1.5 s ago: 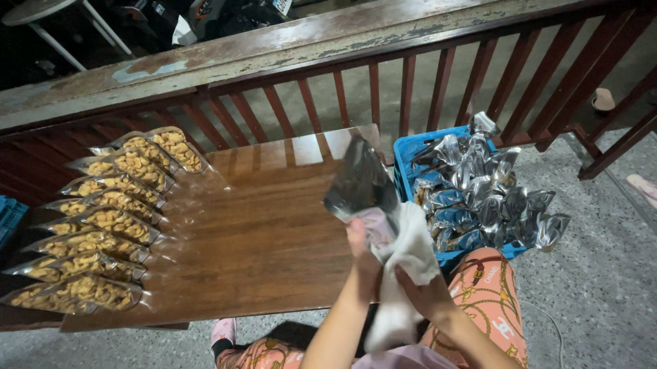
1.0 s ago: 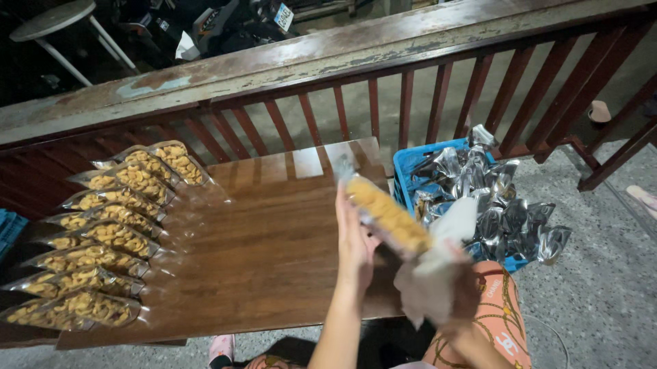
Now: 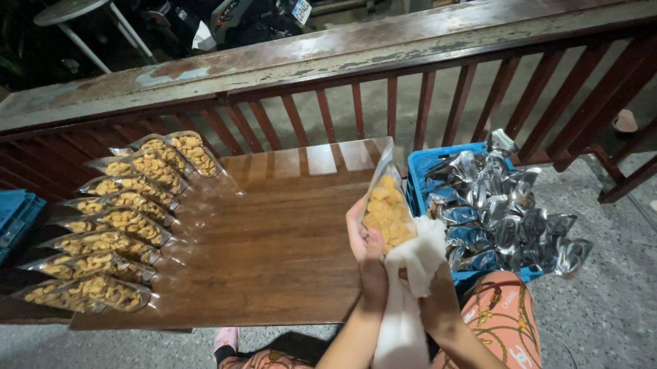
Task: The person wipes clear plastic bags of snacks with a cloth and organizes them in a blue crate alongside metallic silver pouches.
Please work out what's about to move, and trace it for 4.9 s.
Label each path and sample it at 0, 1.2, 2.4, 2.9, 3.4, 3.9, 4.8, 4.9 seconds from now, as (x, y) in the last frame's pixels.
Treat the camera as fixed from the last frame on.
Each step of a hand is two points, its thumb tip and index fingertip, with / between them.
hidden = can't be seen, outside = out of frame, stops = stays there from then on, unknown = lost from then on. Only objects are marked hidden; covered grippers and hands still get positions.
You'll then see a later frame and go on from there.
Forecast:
white cloth: (413, 277) (408, 272) (408, 272) (408, 272) (398, 265) (441, 262) (450, 199) (450, 199)
clear bag of yellow snacks: (388, 210) (233, 188) (198, 176) (189, 190) stops
left hand: (373, 230)/(368, 196) (207, 179)/(211, 178) (193, 175)/(181, 172) (197, 191)/(191, 186) (322, 224)/(322, 216) (430, 260)/(424, 246) (426, 213)/(427, 210) (417, 212)/(417, 209)
right hand: (408, 277)/(414, 256) (256, 200)/(263, 192) (214, 176)/(215, 170) (253, 203)/(258, 192) (366, 273)/(364, 255) (454, 262)/(455, 250) (529, 211)/(526, 208) (534, 209)/(532, 206)

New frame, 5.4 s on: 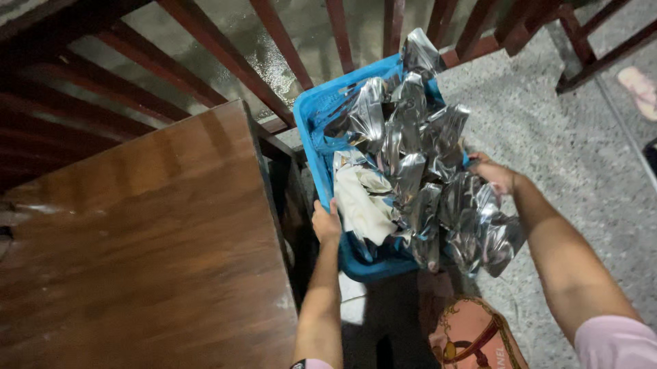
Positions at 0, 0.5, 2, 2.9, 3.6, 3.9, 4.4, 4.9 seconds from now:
white cloth: (361, 201) (361, 201) (361, 201) (361, 201) (147, 355) outside outside outside
blue crate of silver pouches: (382, 169) (395, 190) outside outside outside outside stops
left hand: (334, 200)/(320, 202) (338, 216)/(331, 215) outside outside outside unknown
right hand: (468, 171)/(460, 160) (465, 186)/(458, 164) outside outside/(220, 356) outside outside unknown

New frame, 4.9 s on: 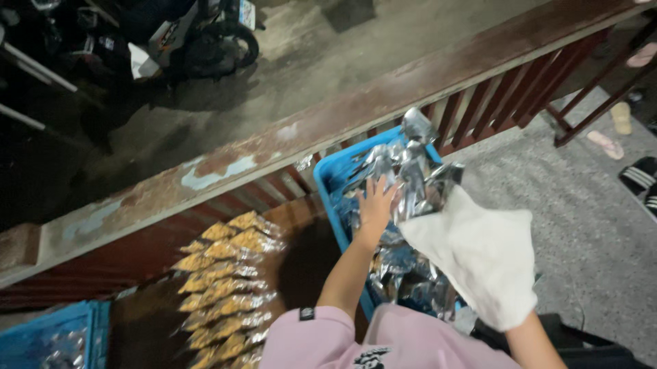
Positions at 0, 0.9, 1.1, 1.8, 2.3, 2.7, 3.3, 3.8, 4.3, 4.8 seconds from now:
white cloth: (483, 251) (474, 204) (475, 197) (489, 199) (473, 191) (485, 190) (475, 192) (473, 190) (460, 191) (460, 188)
clear bag of yellow snacks: hidden (414, 227) (420, 226) (424, 226) (434, 241) (441, 241) (435, 245) (432, 246) (433, 244) (423, 238)
left hand: (390, 204)/(395, 184) (395, 171)/(398, 170) (412, 171)/(413, 170) (416, 177)/(412, 177) (431, 183)/(434, 187) (431, 179)/(438, 178) (428, 182)/(432, 183) (428, 177)/(432, 176) (428, 178)/(432, 175) (426, 172)/(432, 173)
right hand: (455, 240)/(455, 221) (454, 202)/(443, 198) (460, 194)/(452, 191) (470, 196)/(468, 191) (464, 199)/(468, 194) (470, 207)/(477, 197) (457, 191)/(462, 182) (462, 190)/(461, 177) (453, 187)/(456, 171) (458, 185)/(450, 166)

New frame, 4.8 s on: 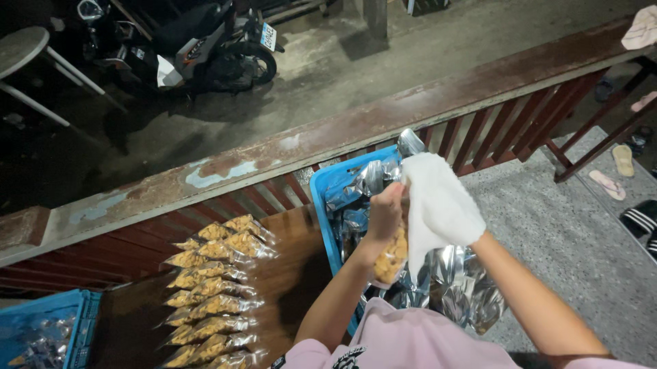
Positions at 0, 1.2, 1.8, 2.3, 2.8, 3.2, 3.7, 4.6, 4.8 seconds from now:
white cloth: (437, 207) (457, 200) (428, 214) (420, 218) (423, 218) (436, 223) (441, 233) (408, 205) (412, 196)
clear bag of yellow snacks: (393, 246) (386, 230) (386, 230) (385, 249) (383, 244) (389, 237) (404, 222) (390, 215) (384, 204)
left hand: (400, 186)/(407, 188) (391, 188)/(394, 178) (407, 207)/(394, 200) (396, 192)/(391, 196) (382, 186)/(388, 187) (382, 178)/(386, 175) (379, 161)/(379, 157) (407, 221)/(396, 188) (392, 223)/(387, 187)
right hand: (419, 196)/(413, 179) (431, 185)/(439, 176) (405, 206)/(411, 203) (408, 204)/(409, 200) (413, 207)/(411, 201) (419, 215)/(420, 200) (416, 215)/(427, 197) (380, 183)/(372, 175) (379, 175)/(377, 170)

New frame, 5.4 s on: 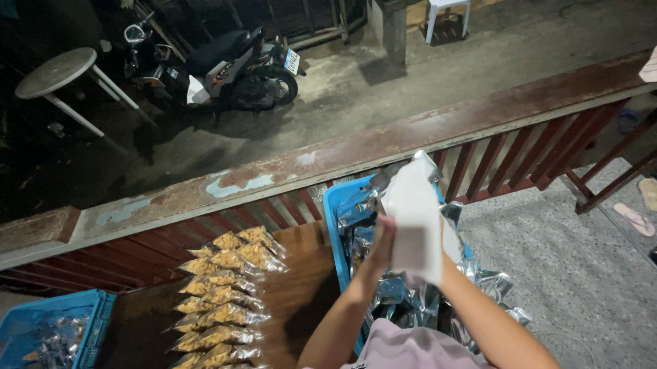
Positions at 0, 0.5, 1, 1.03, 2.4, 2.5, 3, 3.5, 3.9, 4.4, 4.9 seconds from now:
white cloth: (416, 215) (409, 224) (429, 260) (432, 259) (391, 241) (391, 233) (402, 254) (416, 270) stops
clear bag of yellow snacks: (388, 205) (375, 192) (384, 195) (385, 195) (370, 188) (371, 187) (379, 193) (382, 199) (357, 211) (276, 238) (264, 265)
left hand: (383, 216)/(419, 202) (371, 197)/(391, 192) (354, 183)/(370, 182) (356, 184)/(374, 179) (354, 194)/(373, 178) (359, 196)/(387, 184) (352, 190)/(379, 174) (352, 185)/(383, 170) (325, 200)/(335, 191) (235, 234)/(236, 230) (234, 271)/(231, 258)
right hand: (395, 218)/(401, 202) (390, 224)/(398, 205) (403, 242)/(409, 218) (407, 238)/(412, 215) (383, 236)/(394, 198) (386, 223)/(399, 182) (403, 260)/(419, 219) (440, 245)/(426, 224) (382, 201)/(374, 197) (284, 233)/(285, 224) (262, 261)/(265, 262)

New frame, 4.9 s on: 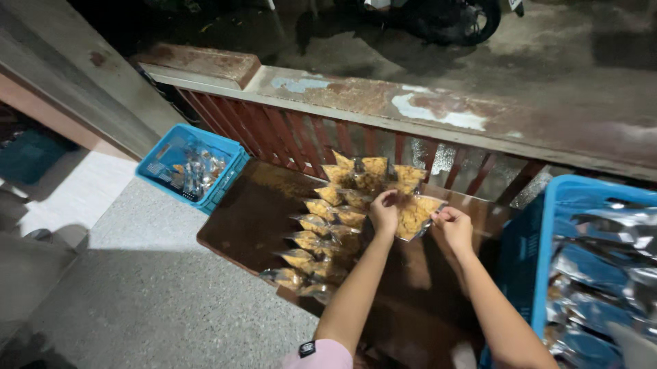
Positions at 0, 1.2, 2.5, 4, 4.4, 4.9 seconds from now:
white cloth: (637, 346) outside outside outside outside outside
clear bag of yellow snacks: (416, 215) (393, 213) stops
left hand: (393, 207)/(397, 192) (522, 273)/(520, 262) outside outside outside outside
right hand: (433, 215)/(437, 219) outside outside outside outside outside

